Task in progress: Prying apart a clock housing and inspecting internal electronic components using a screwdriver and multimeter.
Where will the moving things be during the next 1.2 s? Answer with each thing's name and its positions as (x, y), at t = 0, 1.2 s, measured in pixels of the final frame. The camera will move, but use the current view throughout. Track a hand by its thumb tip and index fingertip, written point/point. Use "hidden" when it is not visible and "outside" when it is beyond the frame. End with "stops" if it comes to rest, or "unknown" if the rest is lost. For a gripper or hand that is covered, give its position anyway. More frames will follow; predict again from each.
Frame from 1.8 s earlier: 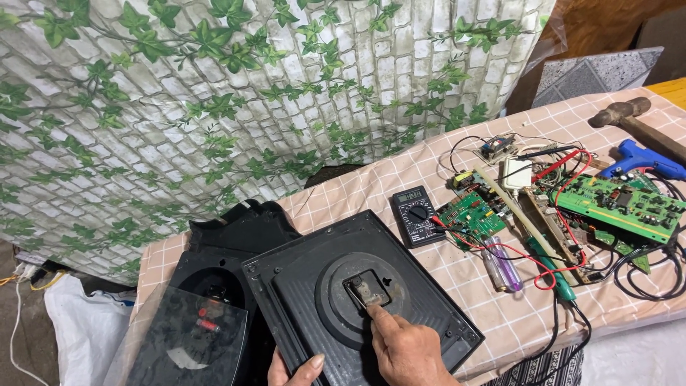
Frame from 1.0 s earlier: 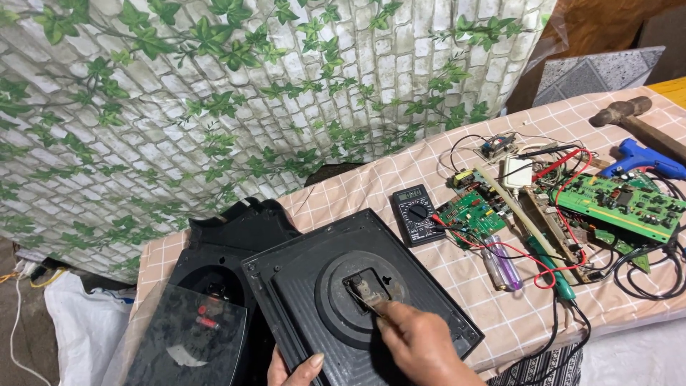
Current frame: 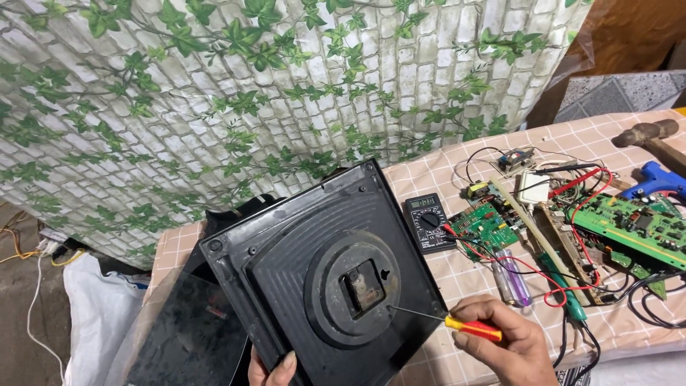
yellow and red screwdriver: (450, 322) (368, 299)
left hand: (292, 355)/(266, 331) (301, 375)/(272, 343)
right hand: (455, 340)/(460, 326) (361, 316)/(365, 288)

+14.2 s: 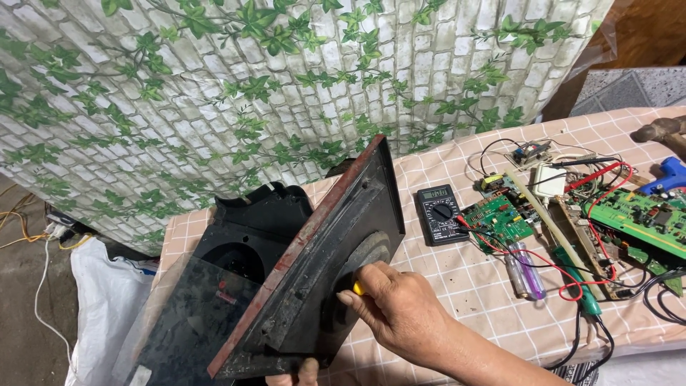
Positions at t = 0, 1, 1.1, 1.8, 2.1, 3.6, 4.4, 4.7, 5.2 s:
square black clock housing: (322, 273) (318, 277) (314, 280) (339, 259) (340, 256) (335, 253) (339, 253) stops
yellow and red screwdriver: (359, 287) (355, 280) (355, 279) (355, 280) (352, 279) (340, 290) (333, 304) stops
left hand: (315, 354)/(267, 324) (283, 334)/(236, 289) (283, 349)/(263, 277) (310, 306)/(318, 293) (301, 305)/(318, 289) (320, 314)/(323, 280) (323, 296)/(311, 295) stops
right hand: (345, 297)/(369, 296) (340, 287)/(368, 288) (340, 287)/(370, 289) (340, 289)/(367, 291) (338, 287)/(363, 288) (331, 303)/(340, 288) (432, 210)/(445, 221) (435, 208)/(447, 214) (435, 208)/(448, 210)

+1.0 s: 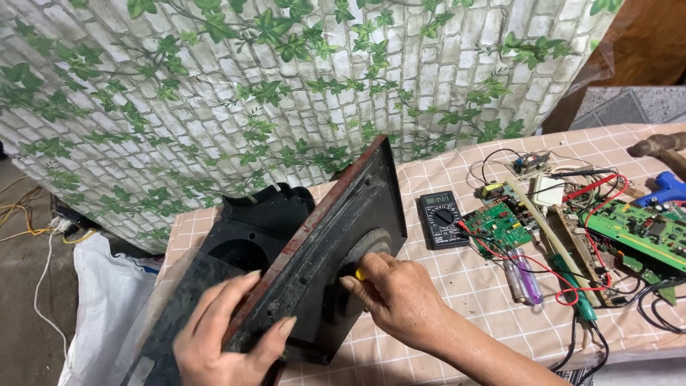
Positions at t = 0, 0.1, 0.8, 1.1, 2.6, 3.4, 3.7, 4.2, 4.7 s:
square black clock housing: (327, 268) (324, 269) (347, 253) (347, 251) (342, 248) (347, 248) (348, 249) stops
yellow and red screwdriver: (360, 274) (360, 274) (360, 274) (357, 274) (345, 284) (339, 296) stops
left hand: (293, 320)/(250, 276) (295, 332)/(277, 265) (318, 297)/(326, 285) (309, 296)/(326, 281) (326, 306)/(330, 274) (330, 288)/(319, 287) (333, 287)/(322, 288) stops
right hand: (346, 281)/(373, 283) (346, 281)/(374, 284) (346, 282)/(372, 286) (344, 281)/(368, 283) (337, 296)/(346, 282) (434, 214)/(446, 225) (436, 214)/(448, 220) (436, 213)/(448, 216) (444, 210)/(447, 219)

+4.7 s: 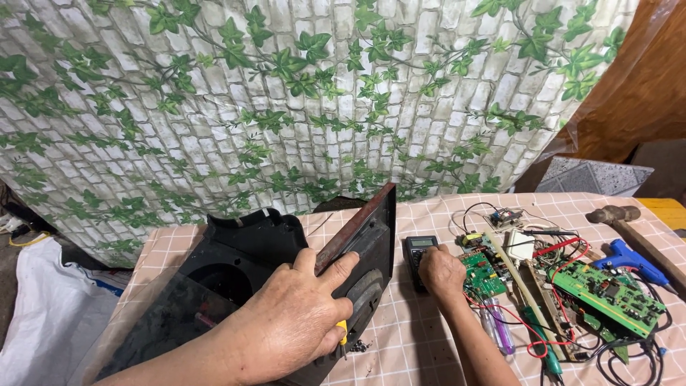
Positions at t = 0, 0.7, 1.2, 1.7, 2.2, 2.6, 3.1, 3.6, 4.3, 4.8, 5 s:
square black clock housing: (356, 286) (357, 285) (356, 286) (354, 289) (321, 293) (324, 292) (334, 290) (325, 293) (322, 293) stops
yellow and red screwdriver: (343, 335) (348, 341) (348, 342) (347, 346) (336, 327) (330, 322) (369, 322) (457, 316) (465, 331) stops
black digital multimeter: (423, 261) (422, 258) (469, 242) (546, 260) (560, 268) (560, 268) (560, 268) (560, 268) (553, 263) (544, 257) (599, 251)
left hand: (338, 326)/(327, 324) (337, 329)/(327, 325) (336, 328)/(326, 325) (337, 326)/(322, 326) (318, 308)/(306, 306) (319, 305)/(306, 308) (331, 322)/(343, 265) (313, 267)/(316, 216) (305, 265)/(315, 221) stops
right hand: (430, 253)/(431, 262) (400, 272)/(433, 244) (455, 261)/(486, 232) (530, 276)/(558, 247) (495, 269)/(498, 256) (328, 341)/(330, 322) (360, 335)/(367, 336) (461, 322)/(461, 326) (537, 278)/(566, 268) (527, 271)/(551, 255) (570, 261)/(606, 251)

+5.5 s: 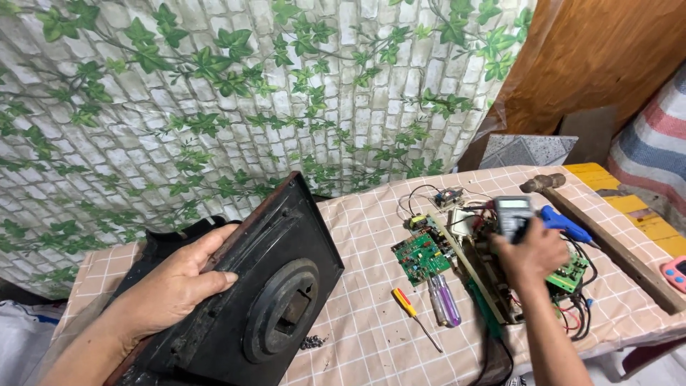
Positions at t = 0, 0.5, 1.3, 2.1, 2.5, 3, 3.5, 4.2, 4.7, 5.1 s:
square black clock housing: (257, 298) (261, 296) (263, 293) (265, 292) (260, 294) (251, 287) (295, 297) (313, 317) (311, 325) (306, 323)
black digital multimeter: (516, 222) (465, 231) stops
long green circuit board with yellow stripe: (566, 266) (566, 266) (534, 249) (536, 231) (542, 243) stops
roll of black tape: hidden hidden hidden (568, 274) (562, 270) (568, 273) (557, 260) (439, 303) (378, 315) (351, 329)
left hand: (236, 268)/(243, 221) (235, 267)/(243, 221) (235, 270)/(241, 222) (237, 269)/(247, 222) (237, 268)/(246, 223) (211, 259)/(224, 210) (219, 299)/(225, 264) (236, 324)/(234, 297) (241, 340)/(219, 315) (291, 365)/(275, 319)
right hand: (491, 236)/(531, 225) (446, 245)/(475, 222) (545, 283)/(560, 228) (562, 262)/(567, 215) (549, 269)/(583, 266) (550, 274)/(575, 266) (564, 268)/(559, 246) (438, 327)/(444, 281) (371, 338)/(388, 289) (347, 352)/(373, 293)

